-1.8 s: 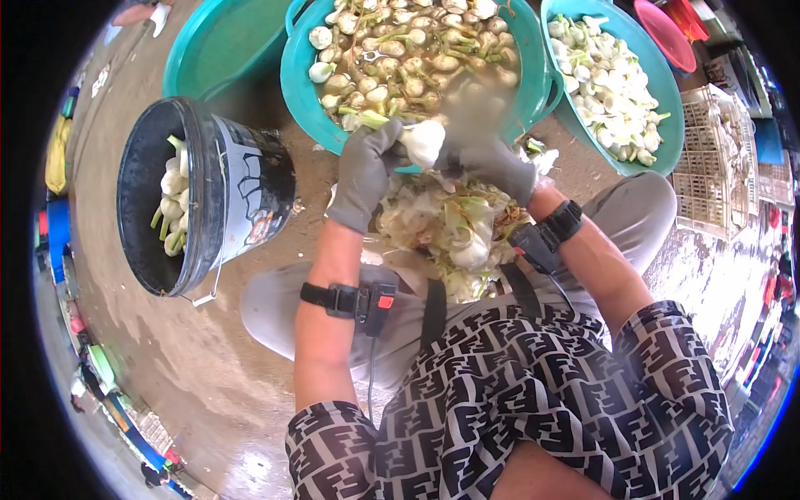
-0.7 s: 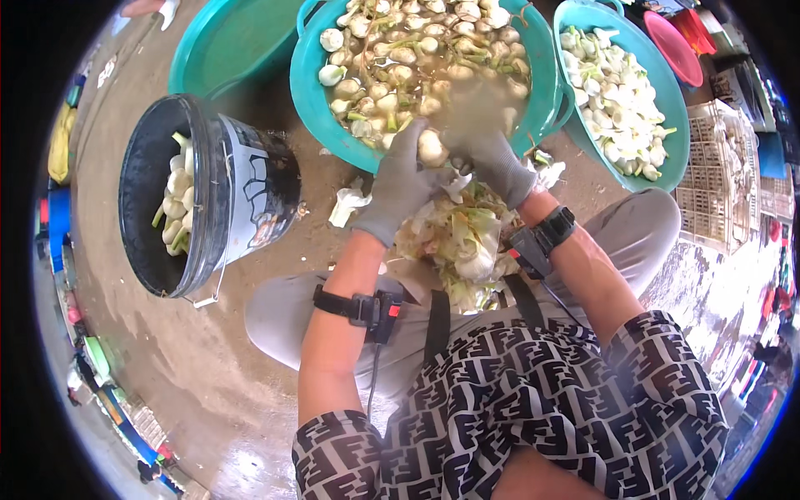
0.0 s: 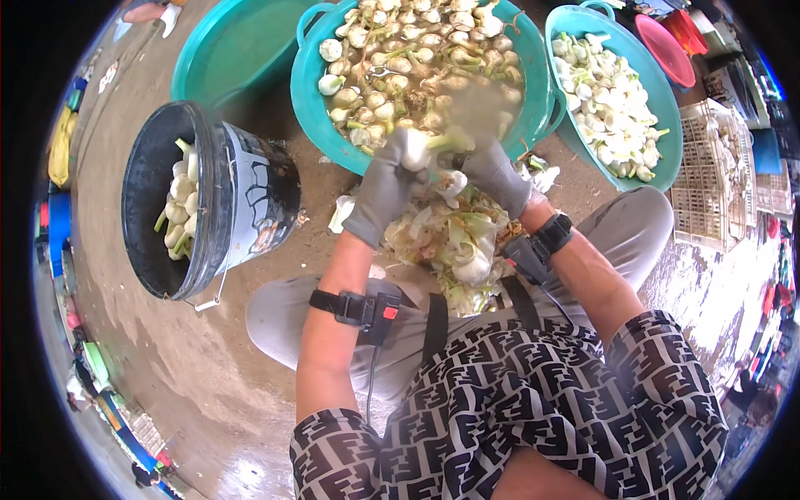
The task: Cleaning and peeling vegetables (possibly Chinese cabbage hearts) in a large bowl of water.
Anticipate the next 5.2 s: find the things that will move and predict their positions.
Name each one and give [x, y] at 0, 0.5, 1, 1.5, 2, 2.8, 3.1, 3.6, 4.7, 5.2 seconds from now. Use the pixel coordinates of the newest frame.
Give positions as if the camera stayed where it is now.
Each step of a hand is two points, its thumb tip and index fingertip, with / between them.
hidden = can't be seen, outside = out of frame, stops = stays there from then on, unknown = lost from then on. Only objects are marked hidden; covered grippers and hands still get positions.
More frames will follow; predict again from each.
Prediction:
garlic bulb with green stem: [419, 149] [420, 142] [409, 141] [430, 170] [432, 165] [167, 164] hidden hidden hidden hidden
left hand: [403, 131]/[425, 139] [395, 130]/[407, 140] [395, 134]/[398, 131] [428, 164]/[426, 153] [428, 159]/[427, 147] [199, 157]/[229, 115] [286, 123]/[311, 106] [406, 134]/[386, 111] [367, 121]/[372, 125] [389, 136]/[391, 141]
right hand: [440, 161]/[439, 143] [457, 174]/[450, 169] [476, 165]/[474, 154] [450, 161]/[452, 152] [453, 164]/[462, 158] [444, 163]/[441, 156] [416, 147]/[409, 137] [440, 144]/[433, 132] [431, 150]/[412, 139] [434, 173]/[431, 167]

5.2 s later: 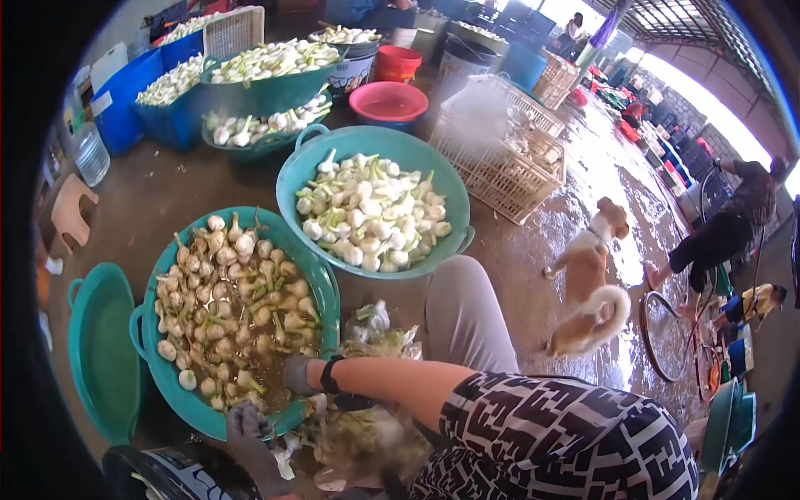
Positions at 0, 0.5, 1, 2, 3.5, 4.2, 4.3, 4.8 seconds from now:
garlic bulb with green stem: hidden hidden hidden [286, 397] [302, 407] [305, 399] [327, 384] hidden
left hand: [246, 410]/[251, 409] [263, 405]/[253, 397] [290, 400]/[269, 385] [294, 400]/[281, 393] [286, 401]/[287, 406] [286, 397]/[292, 389] [295, 396]/[298, 385] [255, 400]/[260, 392]
right hand: [305, 388]/[300, 384] [290, 373]/[291, 367] [288, 391]/[290, 387] [295, 393]/[294, 394] [318, 394]/[316, 390] [329, 385]/[323, 389] [318, 365]/[310, 380] [292, 355]/[284, 343]

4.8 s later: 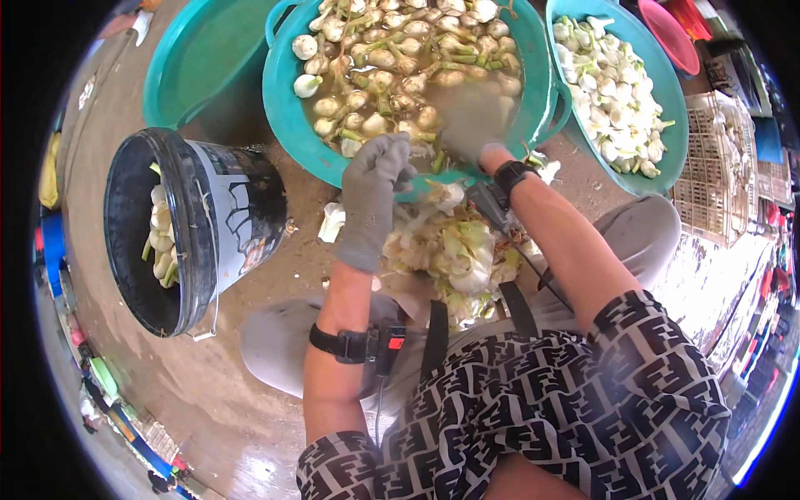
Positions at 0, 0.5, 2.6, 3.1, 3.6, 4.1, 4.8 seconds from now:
garlic bulb with green stem: hidden [428, 151] [385, 131] [538, 122] hidden hidden hidden
left hand: [401, 145]/[408, 141] [449, 175]/[422, 128] [370, 138]/[380, 122] [417, 152]/[422, 145] [413, 153]/[416, 149] [454, 183]/[427, 128] [398, 138]/[433, 146]
right hand: [447, 134]/[447, 118] [451, 141]/[447, 143] [509, 205]/[513, 185] [544, 117]/[520, 114] [466, 116]/[456, 101] [440, 156]/[450, 158] [448, 163]/[444, 151]

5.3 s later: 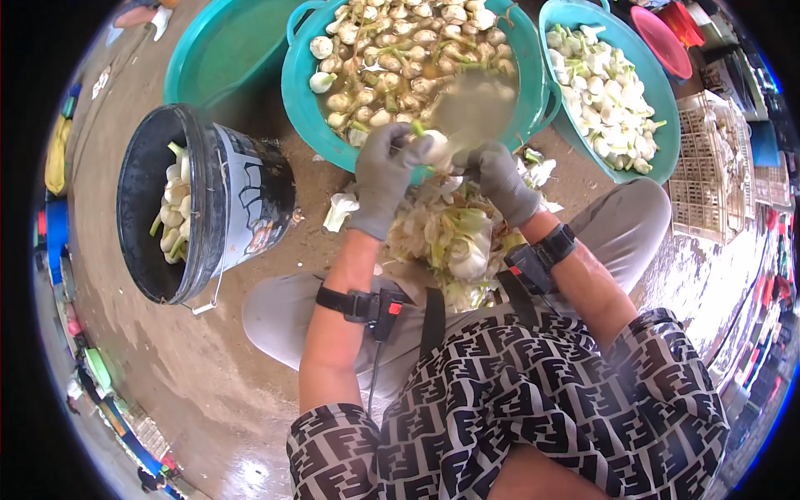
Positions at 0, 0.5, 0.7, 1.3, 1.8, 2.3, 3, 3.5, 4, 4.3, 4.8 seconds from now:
garlic bulb with green stem: [431, 146] [444, 164] [385, 119] hidden hidden hidden hidden hidden hidden hidden hidden
garlic bulb with green stem: hidden hidden hidden hidden [451, 122] [442, 145] [430, 147] [425, 141] [425, 147] [427, 154] [435, 148]
left hand: [418, 137]/[409, 136] [427, 146]/[431, 142] [368, 124]/[377, 119] [401, 134]/[406, 132] [424, 156]/[410, 126] [454, 162]/[443, 137] [446, 154]/[431, 126] [414, 131]/[431, 135] [402, 127]/[410, 134] [441, 159]/[430, 143] [434, 157]/[411, 143]
right hand: [460, 163]/[454, 158] [501, 153]/[500, 142] [517, 164]/[507, 149] [533, 83]/[518, 80] [462, 135]/[459, 126] [446, 139]/[447, 138] [441, 140]/[445, 144] [442, 150]/[441, 141] [454, 151]/[441, 144] [456, 155]/[448, 151] [451, 160]/[448, 157]

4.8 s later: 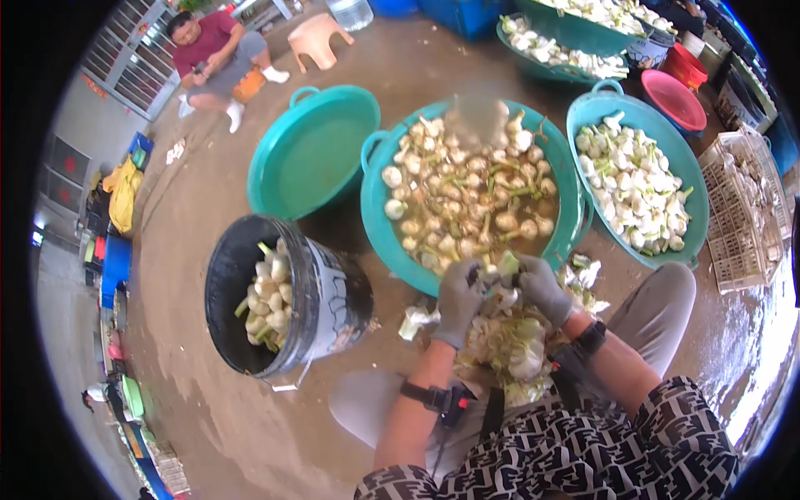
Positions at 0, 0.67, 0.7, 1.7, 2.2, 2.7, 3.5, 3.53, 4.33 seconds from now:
garlic bulb with green stem: [490, 271] [457, 259] [461, 262] hidden hidden hidden hidden hidden hidden
garlic bulb with green stem: hidden hidden hidden [494, 253] [486, 273] [479, 265] [476, 277] [475, 276] [481, 286]
left hand: [490, 279]/[471, 268] [441, 257]/[452, 247] [444, 258]/[454, 248] [488, 275]/[468, 255] [504, 286]/[483, 254] [470, 263]/[482, 269] [457, 262]/[481, 259] [451, 259]/[479, 259] [463, 269]/[476, 269]
right hand: [503, 280]/[501, 278] [518, 304]/[511, 300] [516, 298]/[509, 290] [505, 246]/[505, 242] [497, 264]/[504, 272] [495, 275]/[494, 265] [508, 297]/[506, 286] [507, 301]/[507, 285] [493, 284]/[497, 274]

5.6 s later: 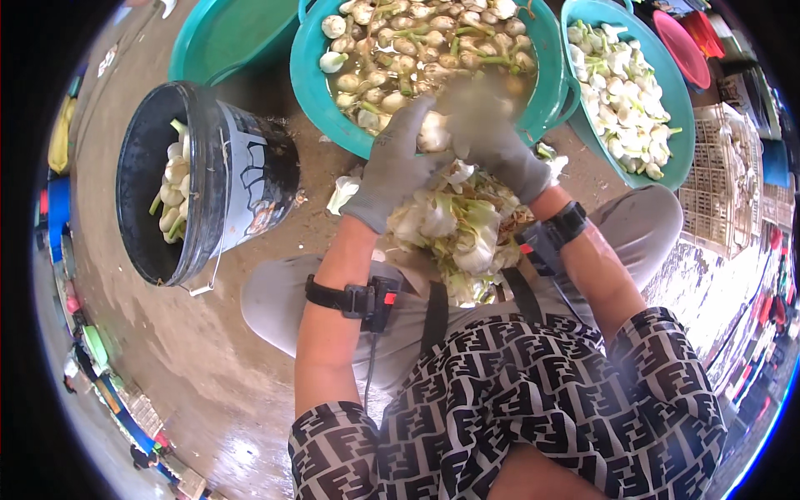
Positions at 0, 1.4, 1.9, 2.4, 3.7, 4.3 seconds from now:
left hand: [451, 158]/[430, 100] [406, 109]/[431, 128] [398, 109]/[429, 130] [407, 124]/[421, 131] [412, 120]/[428, 128] [453, 161]/[426, 116]
right hand: [448, 133]/[448, 128] [454, 141]/[448, 125] [459, 153]/[455, 140] [455, 152]/[453, 132] [462, 75]/[464, 71] [442, 126]/[451, 135]

